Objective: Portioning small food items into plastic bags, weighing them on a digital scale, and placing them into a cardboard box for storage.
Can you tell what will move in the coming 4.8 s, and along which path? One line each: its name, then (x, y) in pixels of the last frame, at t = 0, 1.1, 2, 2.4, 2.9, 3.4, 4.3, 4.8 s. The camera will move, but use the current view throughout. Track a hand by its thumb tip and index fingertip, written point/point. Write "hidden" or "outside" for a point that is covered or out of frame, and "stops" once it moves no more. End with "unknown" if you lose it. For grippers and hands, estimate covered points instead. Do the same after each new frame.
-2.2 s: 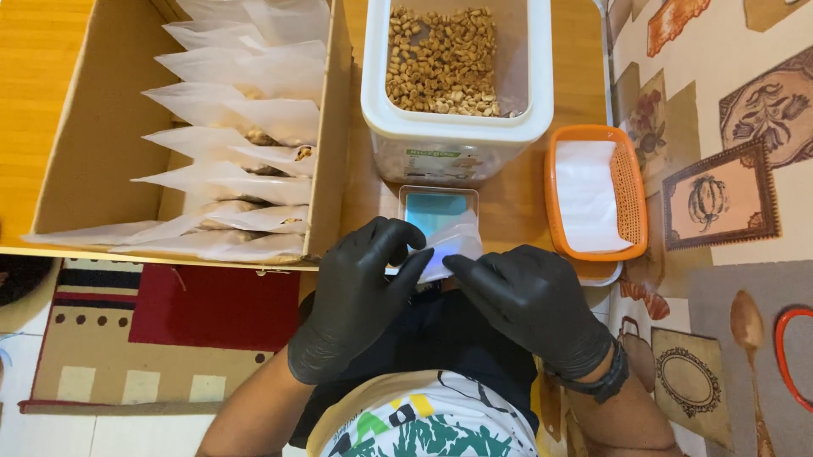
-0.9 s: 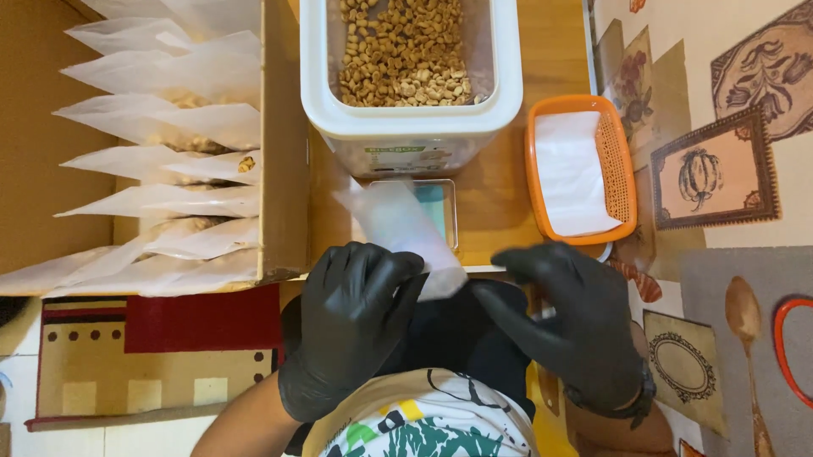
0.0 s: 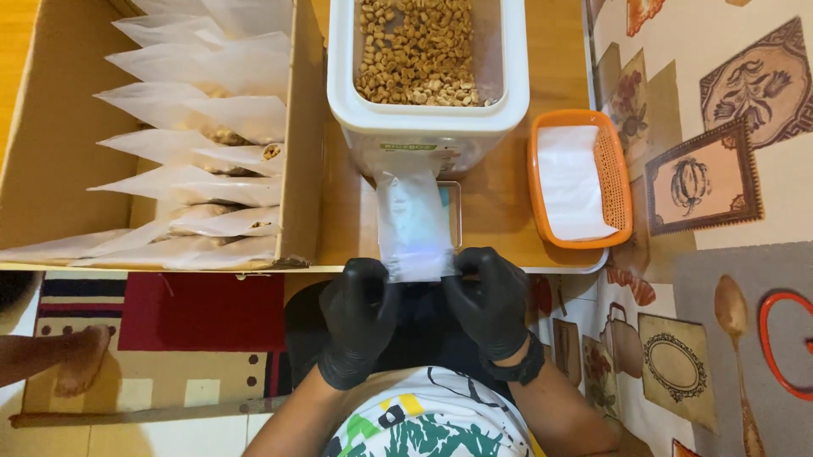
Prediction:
translucent plastic bag: (414, 226) (409, 222) (419, 235) (424, 247) (423, 262) (413, 265) (426, 274) (408, 255)
left hand: (390, 269)/(387, 273) (390, 258)/(377, 278) (395, 249)/(395, 240) (402, 260)/(394, 256) (395, 273)/(387, 269) (391, 293)/(379, 296) (406, 296)/(392, 298) (407, 246)/(404, 178)
right hand: (445, 266)/(454, 265) (445, 258)/(454, 269) (435, 283)/(442, 268) (453, 285)/(441, 280) (458, 296)/(439, 294) (450, 299)/(438, 297) (458, 312)/(461, 303) (456, 223)/(442, 229)

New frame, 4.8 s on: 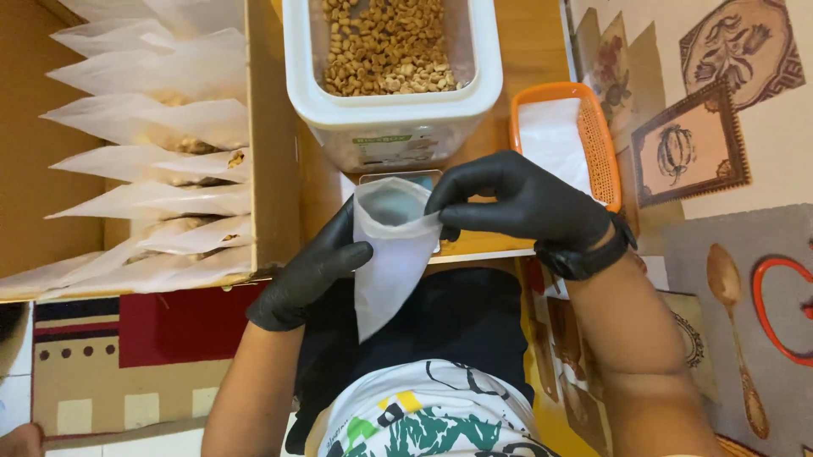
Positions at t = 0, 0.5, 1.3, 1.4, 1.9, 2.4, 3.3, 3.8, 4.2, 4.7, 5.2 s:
translucent plastic bag: (391, 251) (385, 220) (382, 226) (383, 221) (391, 201) (402, 177) (392, 193) (377, 218) (378, 222) (376, 237) (393, 250)
metal scoop: (461, 81) (461, 81) (420, 98) (418, 103) (380, 56) (378, 106) (370, 95) (383, 76) (379, 48) (388, 127) (401, 173)
left hand: (389, 243)/(381, 170) (419, 277)/(385, 177) (402, 253)/(387, 201) (404, 247)/(388, 194) (402, 226)/(394, 172) (407, 206)/(396, 136) (403, 229)/(396, 167) (391, 247)/(390, 195) (379, 252)/(399, 208) (371, 261)/(399, 219) (383, 253)/(420, 209)
right hand: (438, 214)/(423, 222) (421, 209)/(407, 213) (441, 77)/(442, 88) (443, 77)/(436, 89) (407, 23)/(428, 35) (377, 103)/(410, 91) (370, 69)/(399, 86) (401, 26)/(395, 33) outside/(394, 5) (405, 58)/(408, 75) (424, 135)/(431, 129)

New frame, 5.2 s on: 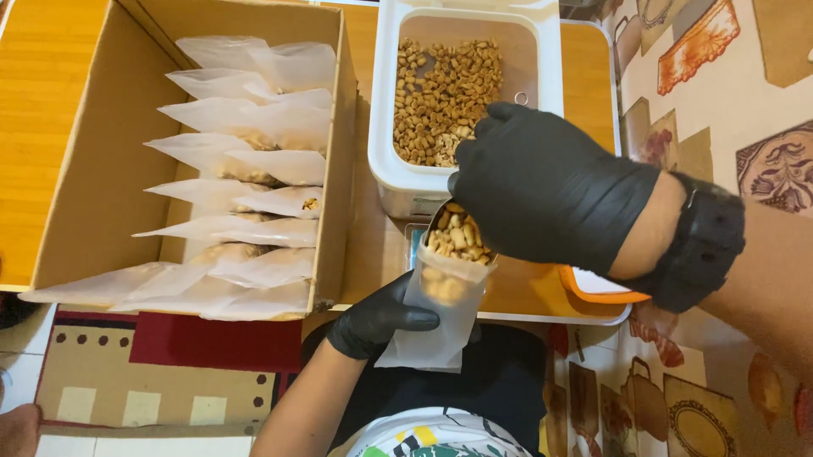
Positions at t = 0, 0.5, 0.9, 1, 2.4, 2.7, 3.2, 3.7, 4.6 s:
translucent plastic bag: (438, 308) (432, 298) (418, 290) (419, 303) (413, 292) (420, 277) (445, 267) (449, 275) (425, 286)
metal scoop: (457, 239) (458, 227) (414, 191) (398, 236) (491, 93) (464, 115) (441, 159) (425, 165) (449, 127)
left hand: (433, 314)/(466, 269) (424, 301)/(461, 282) (420, 296)/(438, 253) (426, 297)/(436, 259) (352, 262)/(396, 250) (347, 256)/(386, 240) (375, 248)/(387, 241) (378, 254)/(406, 240) (363, 264)/(393, 249)
right hand: (488, 210)/(493, 204) (515, 187)/(530, 200) (463, 240)/(448, 202) (447, 276)/(441, 253) (537, 77)/(552, 68) (486, 95)/(499, 108) (454, 153)/(478, 147) (441, 151)/(457, 156) (471, 90)/(490, 101)

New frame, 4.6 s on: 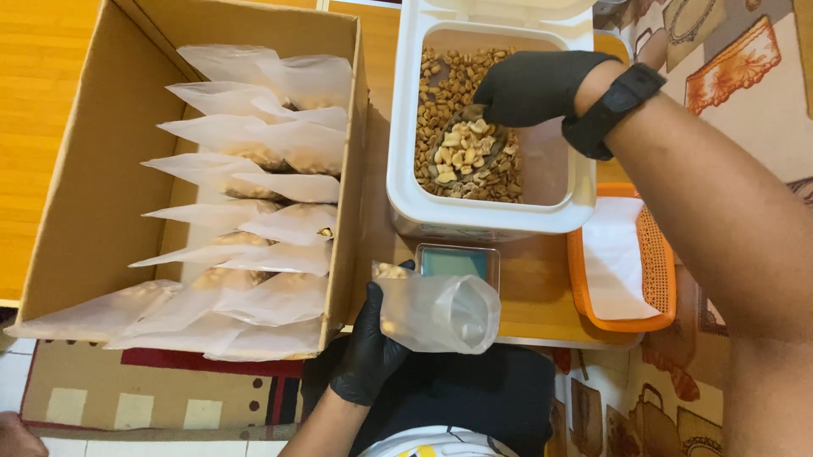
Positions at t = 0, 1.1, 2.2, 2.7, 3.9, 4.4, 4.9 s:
translucent plastic bag: (434, 310) (422, 292) (428, 285) (421, 299) (430, 295) (425, 288) (419, 279)
metal scoop: (466, 147) (556, 344) (599, 337) (463, 146) (455, 166) (486, 138) (549, 298)
left hand: (371, 287)/(401, 269) (371, 297)/(408, 265) (373, 289)/(406, 260) (363, 291)/(400, 269) (383, 301)/(400, 275) (360, 289)/(388, 263) (362, 284)/(395, 253)
right hand: (492, 109)/(512, 122) (572, 206)/(606, 217) (648, 193)/(657, 225) (500, 122)/(507, 122) (475, 137)/(482, 140) (514, 98)/(510, 101) (565, 199)/(610, 212)

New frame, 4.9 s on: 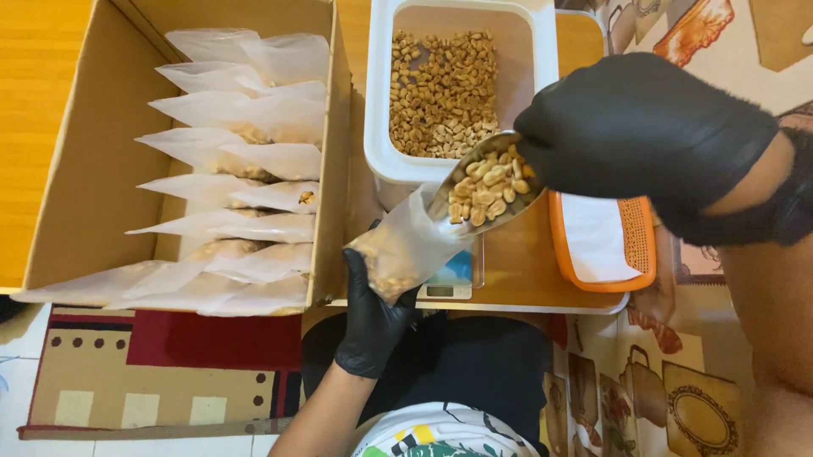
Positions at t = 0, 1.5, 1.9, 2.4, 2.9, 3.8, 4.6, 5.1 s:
translucent plastic bag: (406, 248) (407, 268) (415, 270) (424, 264) (439, 281) (479, 257) (460, 254) (467, 254)
metal scoop: (488, 187) (489, 160) (526, 160) stops
left hand: (351, 251)/(383, 225) (349, 266)/(390, 239) (402, 290)/(387, 243) (357, 248)/(404, 238) (396, 258)/(405, 252) (401, 267)/(394, 247) (407, 266)/(399, 249) (394, 274)/(386, 250)
right hand: (530, 146)/(574, 157) (513, 141)/(542, 154) (514, 142)/(520, 149) (501, 226)/(484, 214) (521, 270)/(500, 267) (508, 243)/(501, 243) (505, 237)/(502, 239) (537, 238)/(546, 224)

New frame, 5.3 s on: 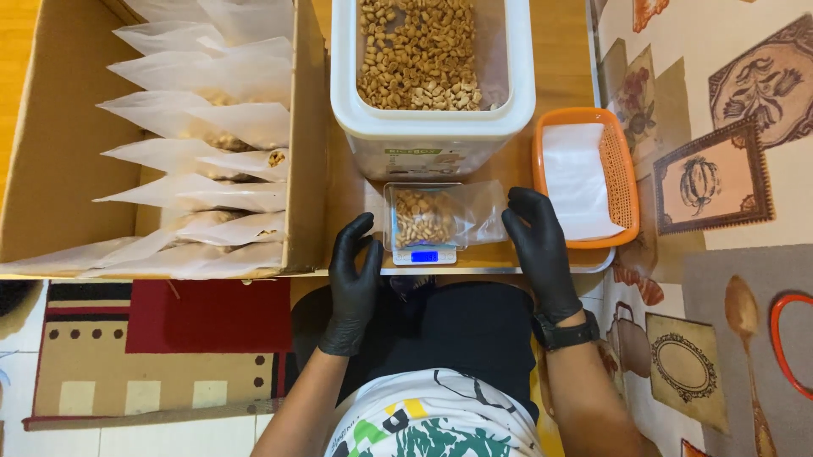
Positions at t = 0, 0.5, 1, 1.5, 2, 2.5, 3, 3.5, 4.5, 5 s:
translucent plastic bag: (445, 216) (445, 216) (445, 216) (445, 215) (444, 217) (436, 215) (412, 236) (399, 232) (391, 252) (388, 255)
metal scoop: (493, 100) (493, 100) (493, 100) (493, 100) (493, 100) (493, 100) (493, 100) (493, 100) (451, 119) (408, 117)
left hand: (379, 241)/(367, 217) (383, 240)/(371, 216) (384, 240)/(373, 216) (383, 240)/(374, 217) (380, 241)/(374, 218) (364, 254)/(354, 231) (371, 237)/(413, 213) (363, 231)/(404, 221) (341, 230)/(381, 225) (340, 237)/(372, 230)
right hand: (507, 208)/(516, 186) (511, 210)/(520, 187) (508, 210)/(503, 200) (499, 208)/(492, 209) (489, 210)/(484, 214) (459, 199)/(457, 217) (426, 247)/(449, 256) (476, 235)/(448, 244) (467, 113)/(472, 104) (408, 110)/(448, 92)

